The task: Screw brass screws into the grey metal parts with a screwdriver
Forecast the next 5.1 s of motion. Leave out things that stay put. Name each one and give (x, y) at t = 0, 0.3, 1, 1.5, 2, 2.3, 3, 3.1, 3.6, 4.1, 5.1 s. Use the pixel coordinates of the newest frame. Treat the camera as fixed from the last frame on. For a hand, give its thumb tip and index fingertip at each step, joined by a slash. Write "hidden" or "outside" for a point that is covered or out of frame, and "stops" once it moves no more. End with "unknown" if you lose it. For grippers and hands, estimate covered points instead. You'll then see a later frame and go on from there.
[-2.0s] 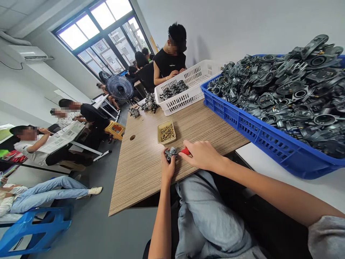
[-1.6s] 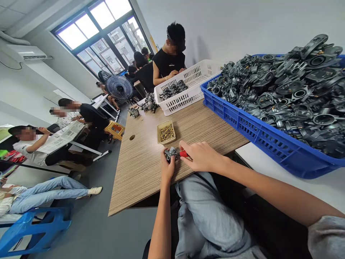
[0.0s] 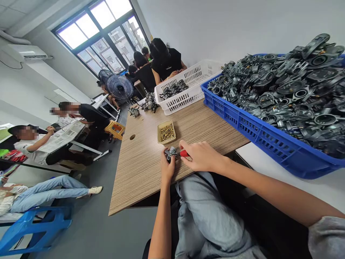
red-handled screwdriver: (184, 153) (183, 153) (184, 151) (184, 152) (185, 149) (186, 146) (186, 147) (186, 148) (184, 150) (184, 152) (184, 153)
right hand: (183, 156)/(183, 150) (183, 157)/(183, 151) (181, 154)/(184, 149) (181, 155)/(185, 149) (183, 152)/(186, 147) (185, 148)/(187, 145) (186, 149)/(188, 145) (185, 150)/(186, 146) (183, 153)/(184, 149) (185, 155)/(184, 151) (184, 156)/(184, 152)

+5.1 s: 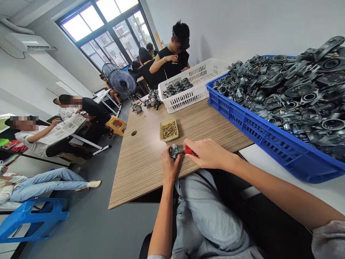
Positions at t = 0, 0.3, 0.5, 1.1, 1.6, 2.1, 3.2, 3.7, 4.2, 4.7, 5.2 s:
red-handled screwdriver: (188, 151) (185, 156) (186, 155) (186, 153) (187, 152) (188, 151) (193, 134) (192, 140) stops
grey metal part: (174, 151) (174, 151) (174, 152) (174, 151) (174, 151) (173, 151) (173, 149) (167, 148) (163, 148) (167, 150) (168, 151)
left hand: (178, 154)/(172, 146) (178, 154)/(172, 146) (178, 154)/(172, 146) (177, 154)/(171, 146) (178, 154)/(171, 146) (178, 153)/(171, 145) (172, 148)/(171, 149) (161, 144)/(165, 148) (167, 149)/(162, 143) (172, 150)/(166, 144) (173, 151)/(168, 145)
right hand: (188, 154)/(188, 150) (187, 159)/(183, 154) (186, 158)/(183, 152) (189, 155)/(184, 151) (185, 155)/(187, 149) (185, 154)/(187, 149) (193, 134)/(197, 134) (191, 138)/(197, 139) (193, 138)/(198, 141) stops

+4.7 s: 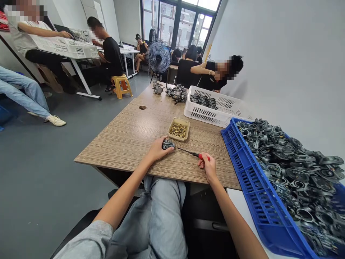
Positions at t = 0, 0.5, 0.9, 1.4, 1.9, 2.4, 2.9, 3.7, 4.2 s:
left hand: (173, 148)/(170, 138) (173, 150)/(172, 142) (174, 155)/(177, 141) (173, 151)/(173, 142) (171, 149)/(172, 140) (170, 148)/(172, 140) stops
right hand: (202, 151)/(200, 158) (203, 151)/(201, 157) (205, 151)/(202, 156) (204, 151)/(200, 159) (202, 154)/(195, 158) (201, 154)/(194, 158) (200, 153)/(194, 159) (200, 153)/(194, 159) (198, 154)/(193, 162)

